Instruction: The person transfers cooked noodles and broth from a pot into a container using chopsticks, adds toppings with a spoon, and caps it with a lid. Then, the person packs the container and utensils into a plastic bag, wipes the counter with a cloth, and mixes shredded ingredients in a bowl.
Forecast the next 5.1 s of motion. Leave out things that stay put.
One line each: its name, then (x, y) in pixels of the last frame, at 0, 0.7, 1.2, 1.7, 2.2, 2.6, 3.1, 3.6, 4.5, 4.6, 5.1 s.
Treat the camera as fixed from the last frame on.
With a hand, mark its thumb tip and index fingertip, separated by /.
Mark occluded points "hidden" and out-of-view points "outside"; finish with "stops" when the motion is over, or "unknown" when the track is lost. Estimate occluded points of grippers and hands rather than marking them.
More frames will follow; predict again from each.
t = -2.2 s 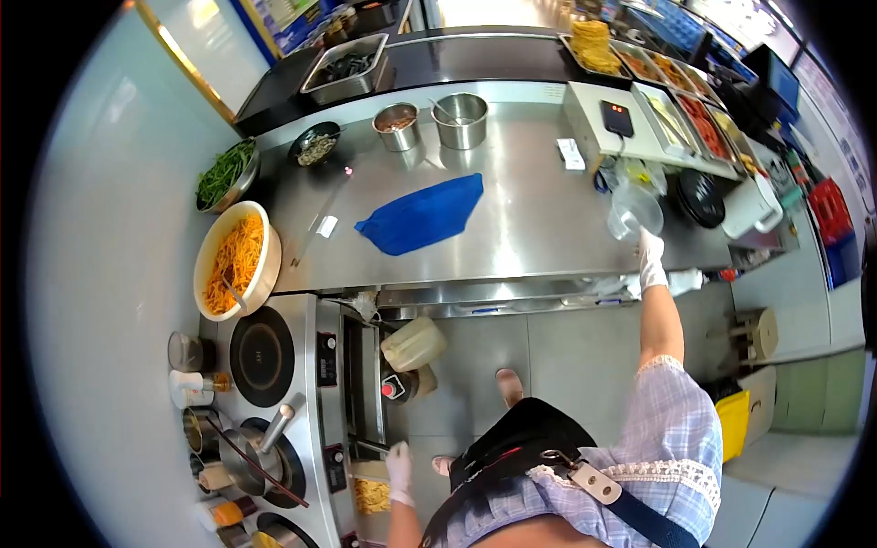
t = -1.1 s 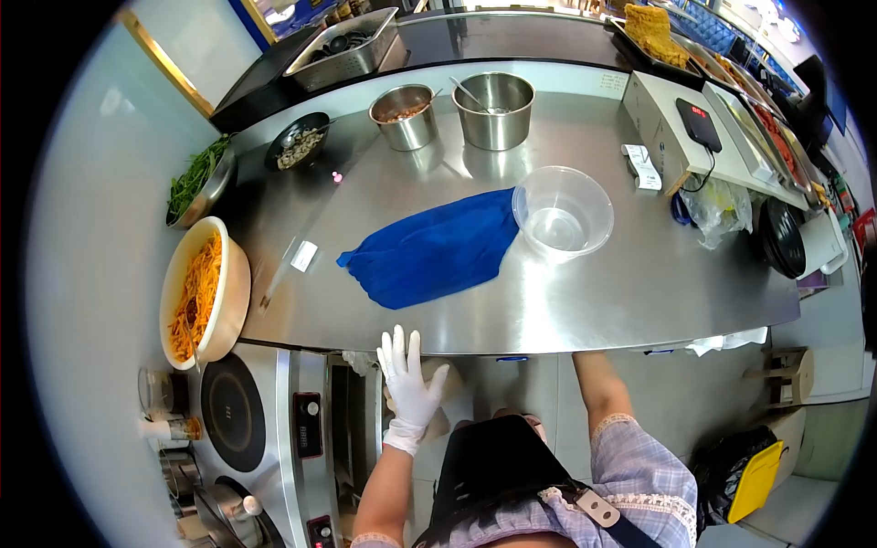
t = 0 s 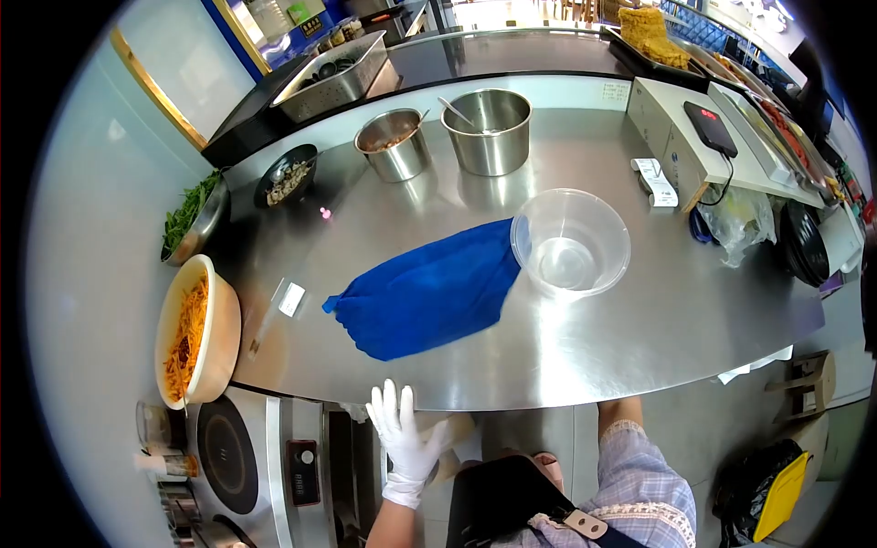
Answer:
clear plastic takeaway bowl: (570, 244) (570, 244) (570, 244) (570, 244) (570, 244) (514, 173) (465, 207) (421, 241) stops
round clear plastic lid: hidden hidden hidden (676, 367) (673, 252) stops
right hand: (586, 336)/(594, 331) (594, 330)/(601, 328) (625, 327)/(618, 328) (721, 403)/(717, 385) (635, 246)/(649, 225) (561, 175)/(541, 178) (504, 187)/(496, 200) (472, 196)/(472, 199) (459, 288)/(427, 294) (346, 386)/(314, 396) outside

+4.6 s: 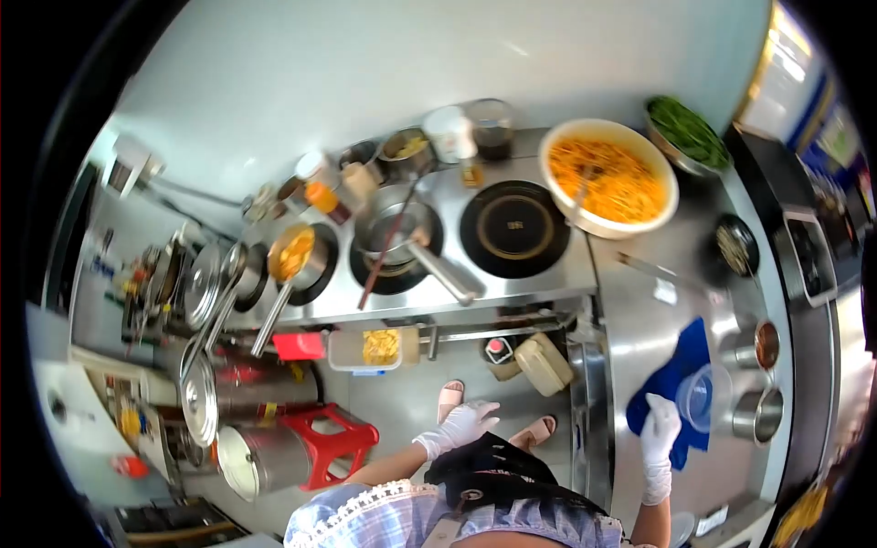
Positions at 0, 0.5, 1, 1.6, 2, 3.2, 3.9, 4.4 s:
long-handled steel saucepan of noodle soup: (297, 256) (297, 256) (295, 255) (300, 276) (397, 296) (662, 354) (691, 353) (703, 349)
pair of long dark wooden chopsticks: (388, 242) (388, 242) (356, 215) (330, 273) (416, 332) (709, 487) (724, 430) (737, 453)
left hand: (496, 422)/(497, 406) (298, 350)/(297, 348) (269, 309)/(282, 308) (276, 357)/(283, 352) (327, 415)/(337, 404) (571, 446)/(571, 432) (609, 406)/(609, 399) (636, 411)/(637, 401)
right hand: (655, 411)/(651, 396) (390, 231)/(373, 216) (357, 217)/(352, 207) (336, 270)/(331, 267) (378, 336)/(376, 325) (702, 456)/(709, 449) (737, 440)/(735, 430) (749, 464)/(749, 455)

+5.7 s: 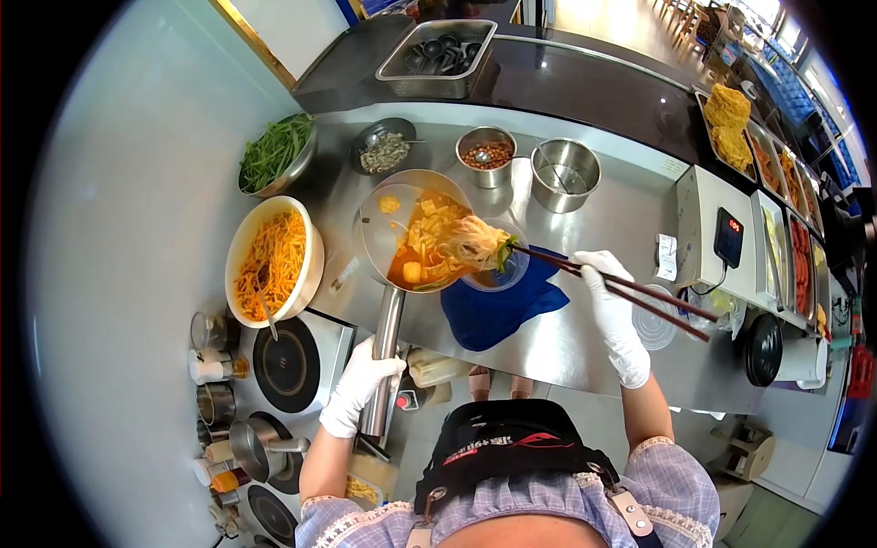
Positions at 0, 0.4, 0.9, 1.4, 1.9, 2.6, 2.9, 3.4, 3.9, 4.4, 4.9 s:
long-handled steel saucepan of noodle soup: (417, 230) (418, 229) (424, 226) (434, 227) (445, 229) (442, 222) (438, 223) (436, 223) (442, 221) (447, 220) (450, 220)
pair of long dark wooden chopsticks: (606, 284) (564, 307) (617, 279) (549, 215) (569, 267) (577, 248) (577, 253) (612, 258) (591, 248) (604, 257) (589, 261)
right hand: (582, 267)/(578, 259) (529, 302)/(526, 287) (583, 268)/(579, 254) (536, 208)/(527, 204) (528, 260)/(526, 254) (549, 246)/(541, 244) (540, 248)/(536, 244) (576, 249)/(571, 244) (551, 242)/(549, 240) (561, 250)/(559, 245) (546, 254)/(543, 250)

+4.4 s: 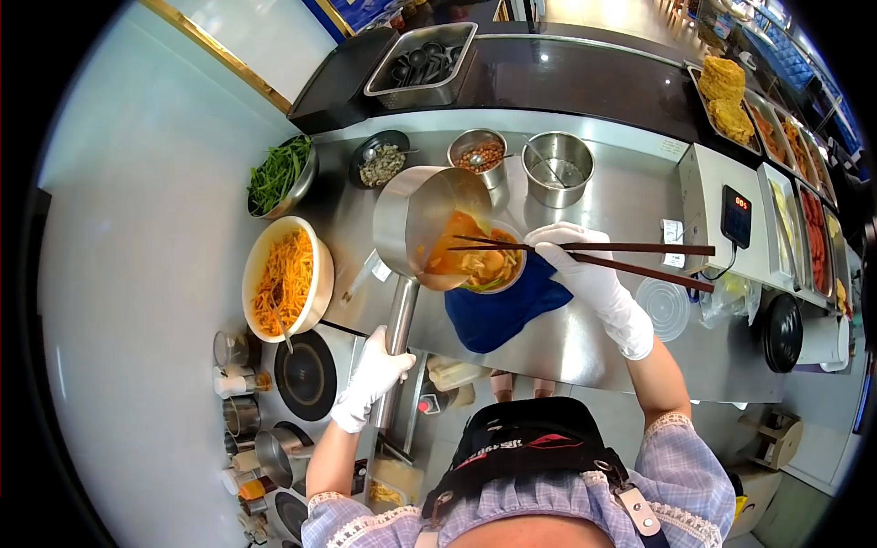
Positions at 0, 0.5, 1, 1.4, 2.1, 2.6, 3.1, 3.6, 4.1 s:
pair of long dark wooden chopsticks: (582, 252) (570, 258) (607, 262) (610, 284) (601, 273) (576, 263) (581, 253) (582, 260) (635, 284)
right hand: (537, 249)/(534, 244) (522, 255)/(520, 251) (565, 252)/(562, 250) (578, 277)/(573, 276) (575, 260)/(571, 262) (533, 259)/(531, 254) (538, 246)/(533, 237) (541, 258)/(535, 242) (592, 276)/(586, 266)

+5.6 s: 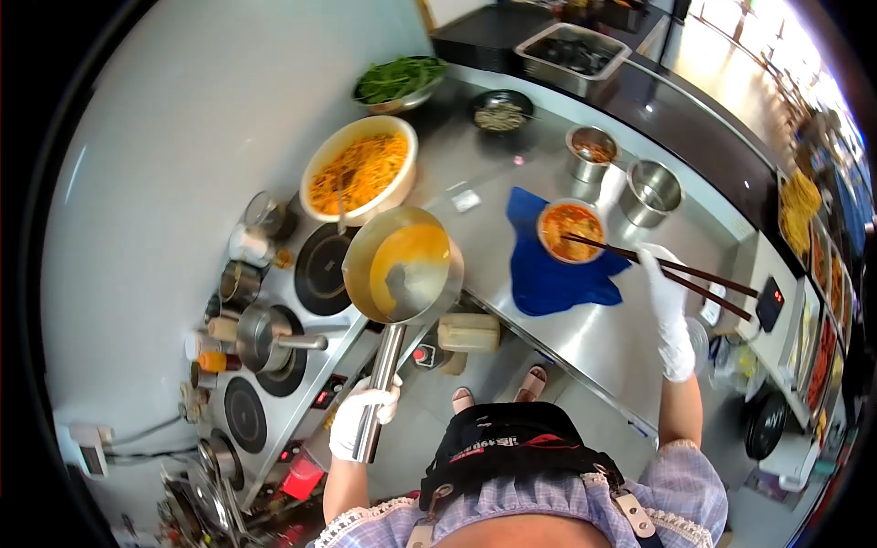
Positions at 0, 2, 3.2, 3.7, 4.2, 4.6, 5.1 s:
pair of long dark wooden chopsticks: (658, 267) (261, 344) stops
steel canister of chopped herbs: (651, 193) (651, 193) (667, 204) (639, 186) (585, 177) (559, 176) (535, 161)
long metal spoon: hidden hidden (687, 200) (662, 199) (587, 195) (572, 189) (597, 222)
left hand: (389, 395)/(400, 382) (188, 359)/(188, 352) (645, 197)/(638, 197) (608, 182)/(610, 178) (552, 184)/(544, 186) (527, 185)/(518, 190) (508, 171)/(501, 179)
right hand: (643, 253)/(639, 249) (477, 325)/(479, 321) (689, 221)/(690, 210) (665, 218)/(669, 205) (611, 187)/(601, 188) (604, 184)/(595, 185) (617, 232)/(615, 227)

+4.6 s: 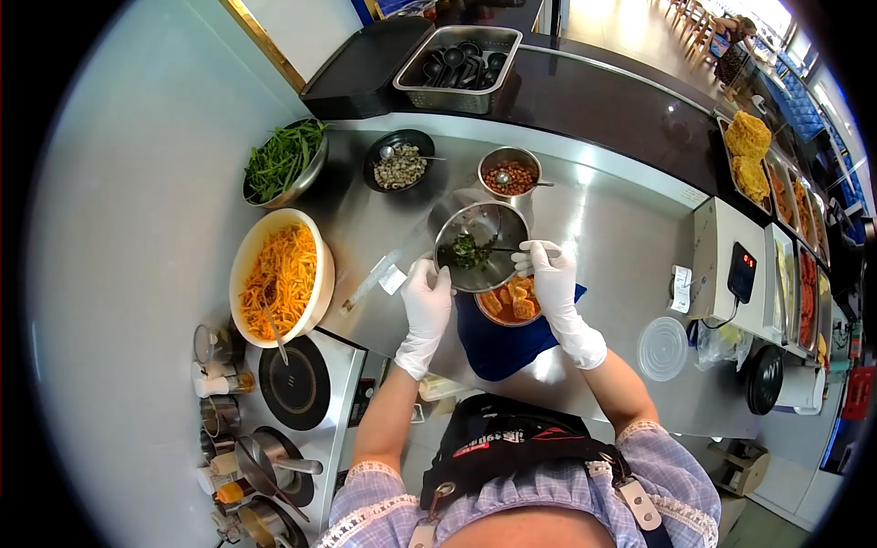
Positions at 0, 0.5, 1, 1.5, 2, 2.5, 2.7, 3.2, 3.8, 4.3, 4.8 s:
steel canister of chopped herbs: (480, 242) (448, 234) (468, 240) (460, 239) (464, 221) (597, 231) (593, 213) (583, 194) stops
long metal spoon: (499, 249) (537, 283) (495, 253) (496, 254) (529, 274) (573, 181) stops
small steel canister of peanuts: (508, 178) (508, 178) (508, 178) (508, 178) (508, 178) (508, 178) (508, 178) (508, 176) (499, 204) (490, 219) (480, 223)
small metal spoon: (519, 179) (519, 179) (519, 179) (519, 179) (519, 179) (519, 179) (519, 179) (518, 173) (515, 215) (524, 225) (530, 256)
left hand: (446, 270)/(439, 280) (421, 260)/(416, 273) (439, 269)/(433, 277) (431, 266)/(424, 275) (436, 248)/(432, 255) (569, 236)/(561, 240) (570, 220)/(564, 225) (488, 182)/(478, 180) (475, 216)/(466, 197) (467, 231)/(458, 212) (459, 237)/(450, 218)
right hand: (534, 243)/(523, 246) (561, 300)/(557, 293) (509, 275)/(508, 266) (531, 249)/(520, 250) (558, 310)/(554, 298) (658, 231)/(675, 223) (626, 217)/(625, 204) (535, 173)/(534, 171) (541, 206)/(533, 209) (566, 214)/(557, 217) (564, 293)/(556, 280)

